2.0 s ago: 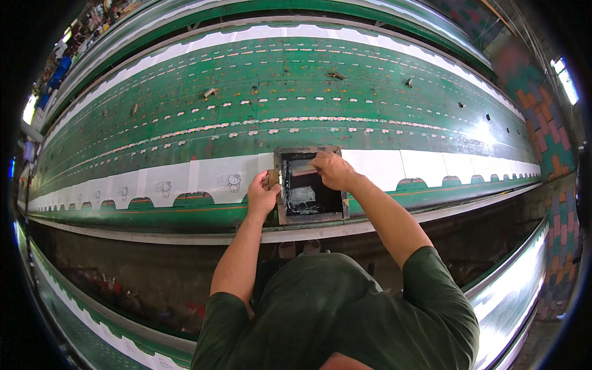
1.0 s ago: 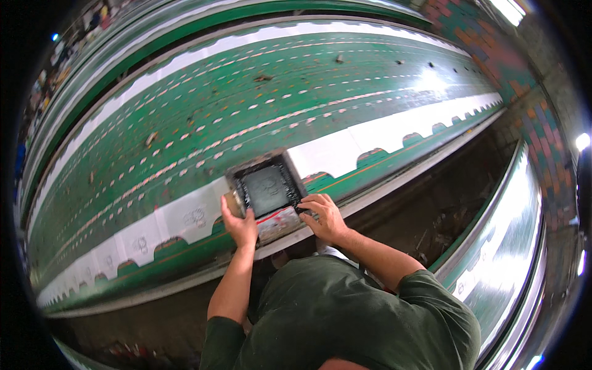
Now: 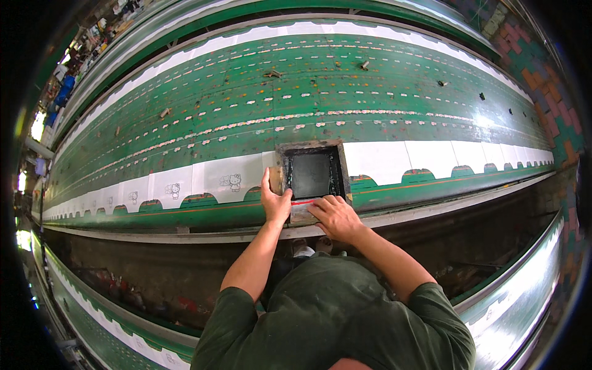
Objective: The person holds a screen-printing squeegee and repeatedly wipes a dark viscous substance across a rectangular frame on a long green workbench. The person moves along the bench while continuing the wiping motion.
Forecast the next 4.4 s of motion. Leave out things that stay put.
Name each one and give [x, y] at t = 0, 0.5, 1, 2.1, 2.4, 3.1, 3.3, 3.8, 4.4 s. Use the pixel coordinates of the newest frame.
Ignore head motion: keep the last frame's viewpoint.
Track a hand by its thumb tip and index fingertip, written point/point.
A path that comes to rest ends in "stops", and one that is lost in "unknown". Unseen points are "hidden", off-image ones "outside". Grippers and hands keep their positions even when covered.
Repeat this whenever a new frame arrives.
rectangular screen-printing frame with black ink: [313, 181] [316, 182] [315, 183] [382, 172] stops
squeegee with red stripe: [309, 211] [311, 161] [311, 203] [380, 203] [388, 200] [389, 178] [388, 181] [389, 177] [383, 175]
left hand: [287, 189]/[266, 168] [284, 183]/[272, 167] [285, 186]/[273, 170] [357, 186]/[338, 164] [359, 184]/[340, 163] [354, 175]/[340, 159] [354, 175]/[339, 160] stops
right hand: [319, 223]/[311, 209] [324, 163]/[311, 156] [326, 212]/[311, 201] [408, 210]/[408, 201] [393, 213]/[390, 200] [398, 175]/[389, 169] [395, 177]/[387, 172] [391, 170]/[383, 165] [393, 182]/[381, 173]

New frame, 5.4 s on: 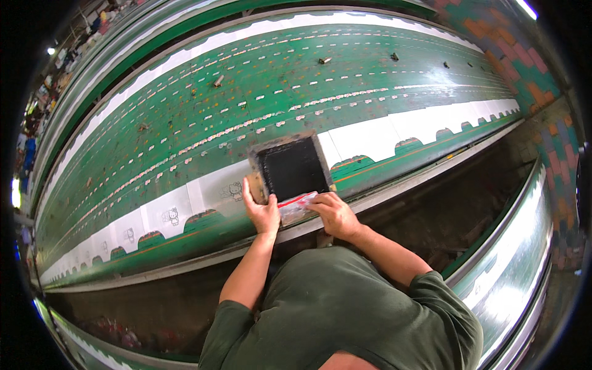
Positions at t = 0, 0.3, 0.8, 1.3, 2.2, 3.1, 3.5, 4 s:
rectangular screen-printing frame with black ink: [291, 175] [310, 169] [312, 171] [311, 173] [347, 157] [375, 154] [376, 152] [379, 148]
squeegee with red stripe: [299, 207] [316, 199] [318, 184] [311, 175] [354, 190] [386, 168] [374, 134] [386, 174]
left hand: [271, 195]/[244, 178] [288, 189]/[262, 171] [287, 184]/[266, 171] [287, 185]/[268, 173] [326, 175]/[301, 157] [357, 164]/[336, 149] stops
right hand: [319, 212]/[309, 206] [337, 203]/[326, 196] [328, 181]/[319, 180] [325, 178]/[308, 173] [381, 183]/[378, 175] [395, 170]/[387, 166] [383, 136]/[371, 130] [397, 182]/[387, 174]

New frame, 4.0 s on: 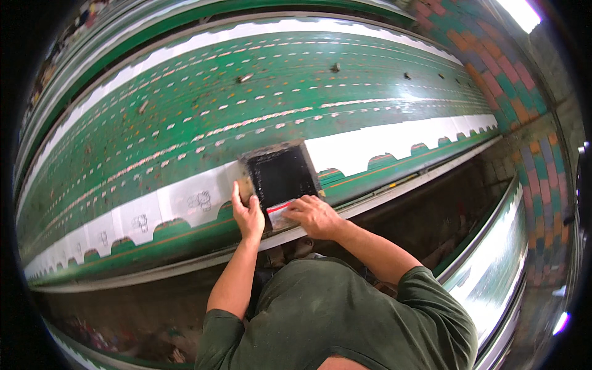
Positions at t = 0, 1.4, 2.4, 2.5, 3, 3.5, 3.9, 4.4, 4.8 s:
rectangular screen-printing frame with black ink: [281, 182] [346, 162] [350, 163] [350, 163] [347, 162] [393, 148] stops
squeegee with red stripe: [286, 213] [357, 188] [359, 186] [365, 184] [355, 190] [400, 172] [405, 171] [397, 144] [395, 142]
left hand: [255, 195]/[236, 181] [327, 176]/[306, 158] [328, 172]/[310, 155] [327, 172]/[309, 157] [330, 176]/[309, 160] [380, 161]/[366, 144] stops
right hand: [300, 223]/[286, 213] [369, 192]/[360, 187] [372, 191]/[361, 185] [374, 195]/[366, 189] [496, 220]/[488, 208] [483, 146]/[481, 148] [411, 182]/[406, 171] [404, 144]/[398, 142] [403, 144]/[393, 139]

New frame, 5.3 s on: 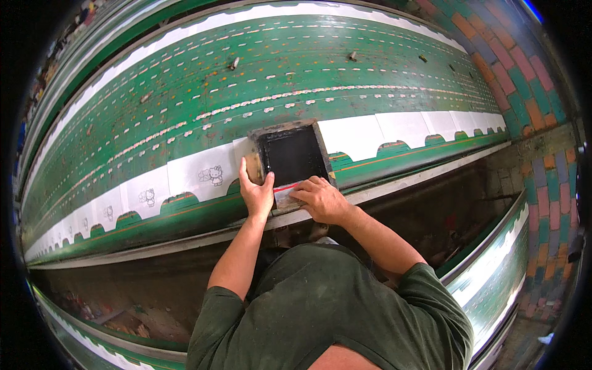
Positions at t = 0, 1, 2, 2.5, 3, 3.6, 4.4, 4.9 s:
rectangular screen-printing frame with black ink: [292, 164] [361, 147] [359, 150] [363, 146] [403, 136] [406, 138] [408, 140] [417, 133]
squeegee with red stripe: [292, 195] [366, 176] [363, 157] [371, 173] [405, 164] [419, 157] [417, 152] [418, 161]
left hand: [267, 174]/[243, 157] [335, 161]/[315, 140] [333, 155]/[318, 140] [337, 161]/[317, 140] [384, 149]/[369, 129] [392, 147]/[377, 129] [391, 144]/[378, 131] [398, 148]/[386, 128]
right hand: [305, 204]/[292, 195] [373, 190]/[368, 175] [373, 163]/[361, 156] [388, 173]/[389, 162] [427, 163]/[427, 156] [425, 161]/[421, 155] [424, 158]/[416, 150] [438, 156]/[438, 147]

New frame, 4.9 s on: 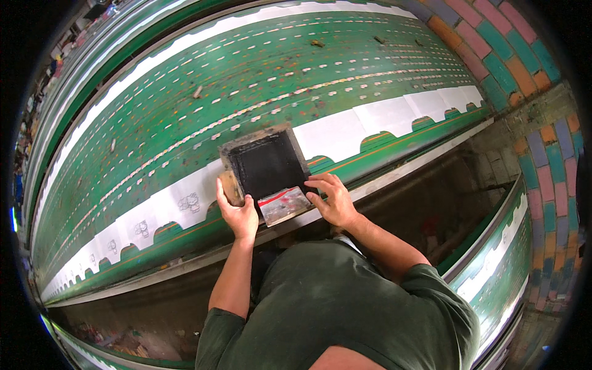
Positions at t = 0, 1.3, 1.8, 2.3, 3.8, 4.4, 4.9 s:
rectangular screen-printing frame with black ink: [266, 172] [340, 148] [340, 148] [342, 140] [306, 163] [313, 182] [397, 125]
squeegee with red stripe: [283, 205] [338, 134] [344, 154] [352, 169] [330, 196] [345, 211] [408, 150]
left hand: [247, 196]/[218, 180] [314, 160]/[294, 146] [317, 163]/[297, 150] [319, 164]/[294, 145] [309, 205]/[268, 207] [321, 221]/[282, 228] [384, 141]/[364, 120]
right hand: [309, 196]/[308, 181] [348, 132]/[336, 132] [356, 157]/[340, 151] [368, 172]/[360, 164] [405, 133]/[399, 122] [387, 151]/[379, 137] [428, 148]/[425, 132]

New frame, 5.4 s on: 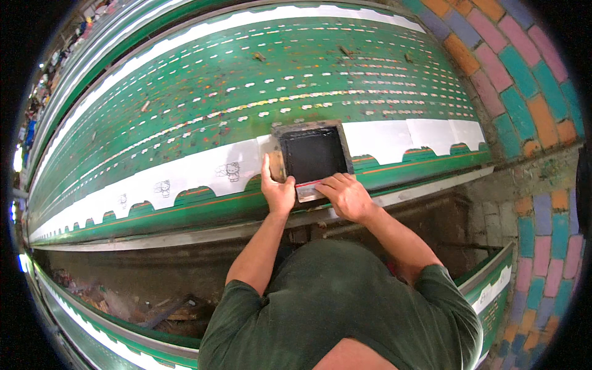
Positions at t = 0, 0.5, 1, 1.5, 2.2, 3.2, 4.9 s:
rectangular screen-printing frame with black ink: [313, 162] [313, 165] [313, 164] [349, 152] [380, 150] [385, 150] [435, 150]
squeegee with red stripe: [315, 190] [306, 138] [317, 190] [355, 187] [393, 177] [392, 178] [434, 137]
left hand: [289, 178]/[265, 153] [281, 170]/[265, 154] [286, 169]/[266, 155] [325, 169]/[300, 147] [362, 159]/[340, 139] [365, 159]/[345, 142] [419, 153]/[407, 139]
right hand: [332, 199]/[319, 186] [321, 140]/[307, 136] [331, 197]/[316, 188] [372, 195]/[365, 185] [402, 184]/[396, 178] [403, 186]/[394, 176] [443, 142]/[434, 135]

